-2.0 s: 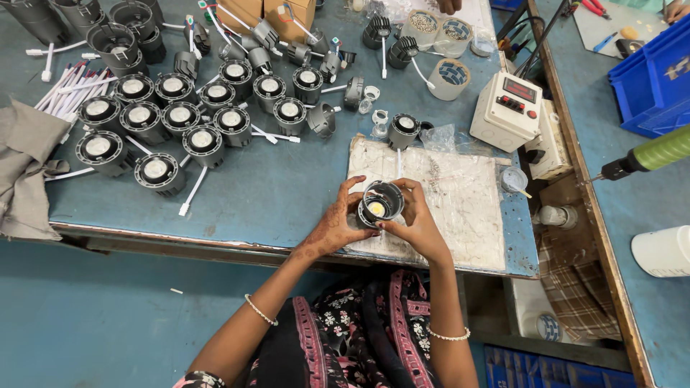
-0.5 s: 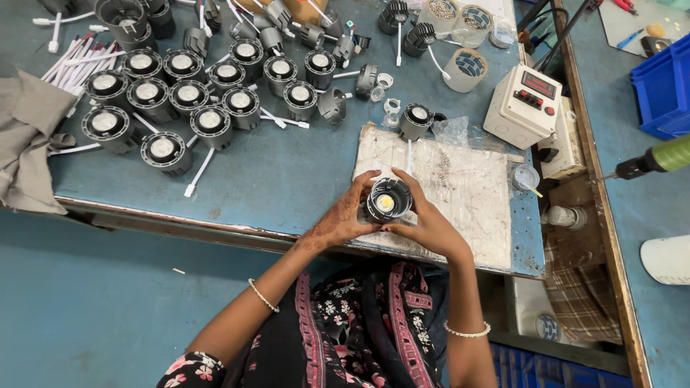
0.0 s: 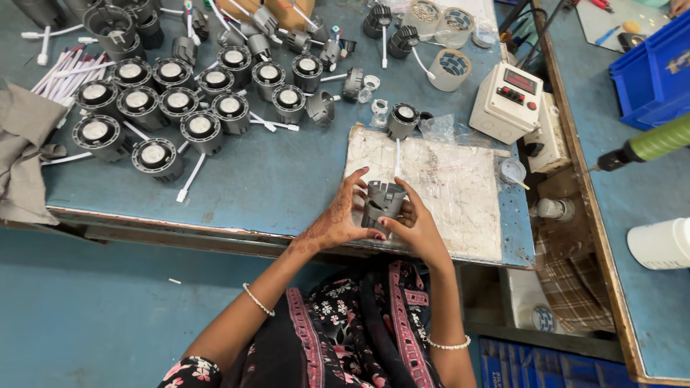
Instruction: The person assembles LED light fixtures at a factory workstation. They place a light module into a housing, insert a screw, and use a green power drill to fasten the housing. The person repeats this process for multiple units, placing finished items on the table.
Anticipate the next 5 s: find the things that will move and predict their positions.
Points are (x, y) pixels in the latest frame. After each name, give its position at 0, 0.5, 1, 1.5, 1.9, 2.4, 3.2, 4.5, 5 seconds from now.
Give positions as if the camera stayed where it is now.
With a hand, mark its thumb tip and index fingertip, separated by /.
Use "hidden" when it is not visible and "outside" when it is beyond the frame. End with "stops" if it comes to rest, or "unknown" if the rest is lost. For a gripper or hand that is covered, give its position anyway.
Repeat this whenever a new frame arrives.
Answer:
green power drill: (660, 141) (660, 141) (660, 141) (660, 141) (660, 141) (660, 141) (660, 141) (660, 141) (620, 125)
small screw: hidden hidden hidden hidden hidden hidden (463, 194) (385, 204) hidden
left hand: (382, 240)/(367, 169) (388, 255)/(386, 184) (374, 203)/(386, 189) (377, 198)/(386, 188) (377, 196)/(385, 188) (377, 198)/(385, 188) (382, 200)/(387, 191) (378, 197)/(386, 186) (378, 195)/(385, 186)
right hand: (382, 223)/(396, 179) (383, 220)/(382, 186) (378, 225)/(394, 197) (357, 231)/(398, 201) (358, 231)/(398, 202) (359, 231)/(398, 202) (453, 187)/(453, 182) (387, 204)/(395, 204) (572, 133)/(582, 131)

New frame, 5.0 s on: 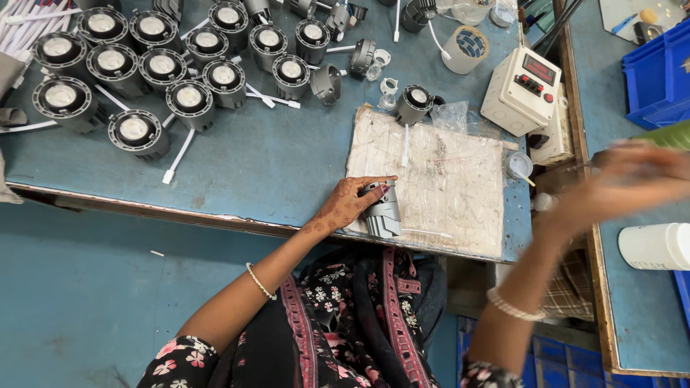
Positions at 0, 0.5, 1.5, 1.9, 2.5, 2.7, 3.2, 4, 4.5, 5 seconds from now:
gray cylindrical LED light fixture with white cable: (382, 211) (381, 212) (381, 209) (382, 209) (381, 209) (382, 210) (380, 209) (382, 211) (381, 218) (389, 244)
green power drill: (666, 138) (648, 176) (498, 111) (493, 110) (494, 121) (494, 130) (493, 149) (503, 145) outside outside
left hand: (387, 190)/(393, 179) (386, 189)/(393, 180) (387, 187)/(393, 177) (387, 187)/(393, 177) (387, 188)/(394, 178) (387, 187)/(394, 176) (385, 186)/(392, 178) (388, 187)/(394, 178) (388, 197)/(394, 186) (414, 231)/(424, 210)
right hand: (612, 142)/(622, 140) outside/(677, 123) (529, 180)/(464, 138) (532, 181)/(460, 142) (532, 182)/(461, 148) (527, 193)/(462, 152) (517, 206)/(458, 157) (519, 178)/(454, 144) (565, 190)/(626, 173) (368, 260)/(417, 225)

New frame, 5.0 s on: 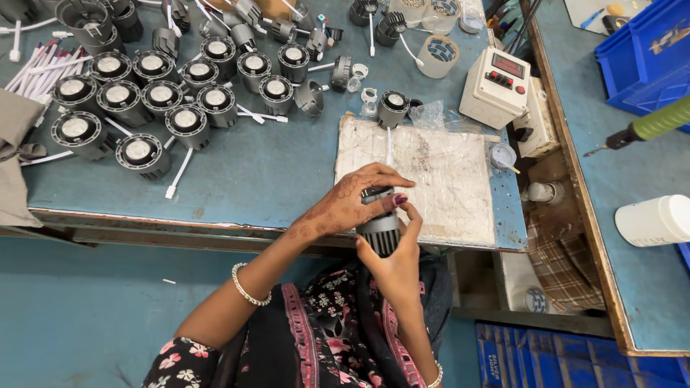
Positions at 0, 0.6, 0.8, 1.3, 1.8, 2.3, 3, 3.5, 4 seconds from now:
gray cylindrical LED light fixture with white cable: (379, 222) (405, 233) (408, 231) (402, 235) (387, 226) (386, 234) (369, 239) (367, 240) (388, 228)
left hand: (399, 204)/(408, 187) (414, 228)/(413, 171) (405, 285)/(416, 176) (407, 281)/(409, 201) (397, 194)/(417, 187) (399, 213)/(407, 200) (377, 217)/(395, 209) (376, 215)/(394, 200) (398, 278)/(387, 181)
right hand: (363, 239)/(404, 204) (418, 253)/(402, 223) (441, 241)/(391, 230) (432, 240)/(392, 222) (416, 226)/(363, 233) (412, 230)/(376, 243) (388, 241)/(356, 231) (383, 241)/(359, 234) (406, 234)/(383, 221)

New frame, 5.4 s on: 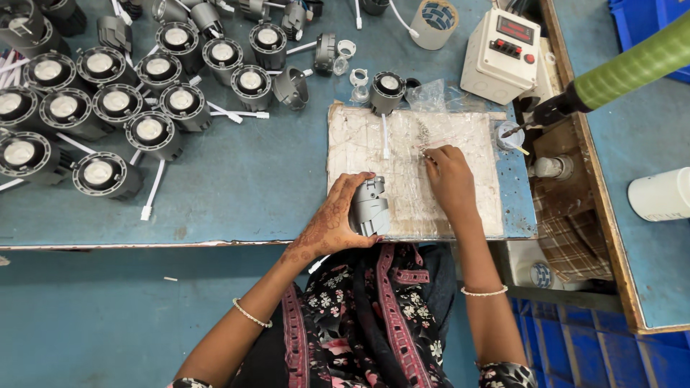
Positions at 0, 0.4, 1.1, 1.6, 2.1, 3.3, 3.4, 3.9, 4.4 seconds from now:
green power drill: (630, 67) (630, 67) (630, 67) (630, 67) (630, 67) (568, 141) (553, 141) (502, 135) (478, 126)
small screw: (425, 156) (430, 159) (371, 196) stops
right hand: (427, 162)/(429, 153) (431, 161)/(433, 158) (376, 199)/(376, 191) (375, 206)/(373, 194) (379, 212)/(373, 196) (673, 154)/(547, 153) (661, 163)/(530, 159) (556, 188)/(469, 143) (525, 184)/(453, 141)

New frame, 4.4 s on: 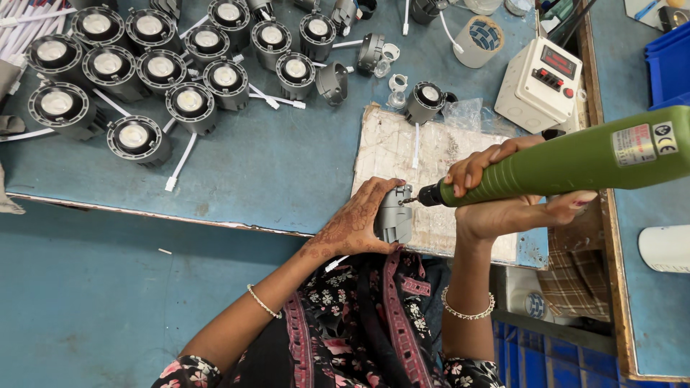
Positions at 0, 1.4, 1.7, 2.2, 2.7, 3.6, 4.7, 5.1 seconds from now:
gray cylindrical LED light fixture with white cable: (395, 214) (394, 217) (395, 219) (396, 224) (420, 238) (405, 282) (396, 383) (388, 314)
green power drill: (566, 164) (520, 187) (523, 162) (686, 136) outside stops
left hand: (399, 251)/(402, 180) (398, 251)/(403, 183) (396, 255)/(402, 185) (398, 257)/(402, 195) (416, 299)/(428, 213) (410, 309)/(411, 233) outside/(450, 354) (393, 309)/(426, 256)
right hand: (578, 225)/(503, 168) (534, 239)/(466, 177) (551, 227)/(477, 172) outside/(671, 157) (420, 259)/(402, 230) (442, 292)/(392, 283) outside/(368, 359) (414, 330)/(354, 307)

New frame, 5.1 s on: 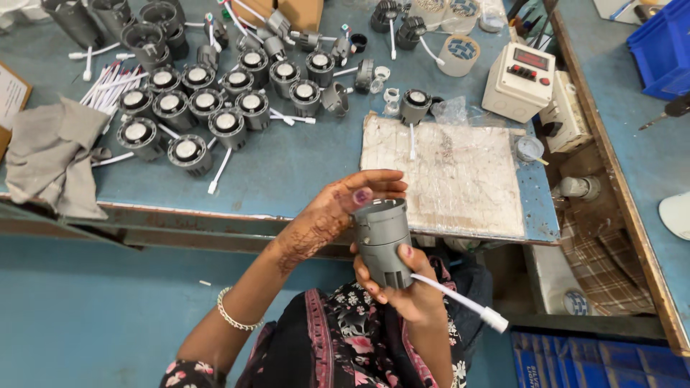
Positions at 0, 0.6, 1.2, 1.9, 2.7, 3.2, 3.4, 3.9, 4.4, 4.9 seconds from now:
gray cylindrical LED light fixture with white cable: (384, 242) (367, 215) (363, 187) (252, 133) (285, 130) (278, 146) (281, 146) (286, 146) (275, 145) (275, 146)
left hand: (370, 198)/(401, 178) (375, 186)/(398, 190) (347, 182)/(355, 129) (245, 127)/(264, 115) (272, 139)/(301, 97) (296, 160)/(273, 120) (302, 164)/(271, 125) (303, 169)/(262, 120) (300, 162)/(253, 126) (300, 163)/(258, 125)
right hand: (403, 246)/(358, 246) (390, 214)/(344, 231) (392, 189)/(347, 192) (393, 157)/(386, 161) (394, 160)/(388, 163) (392, 163)/(386, 165) stops

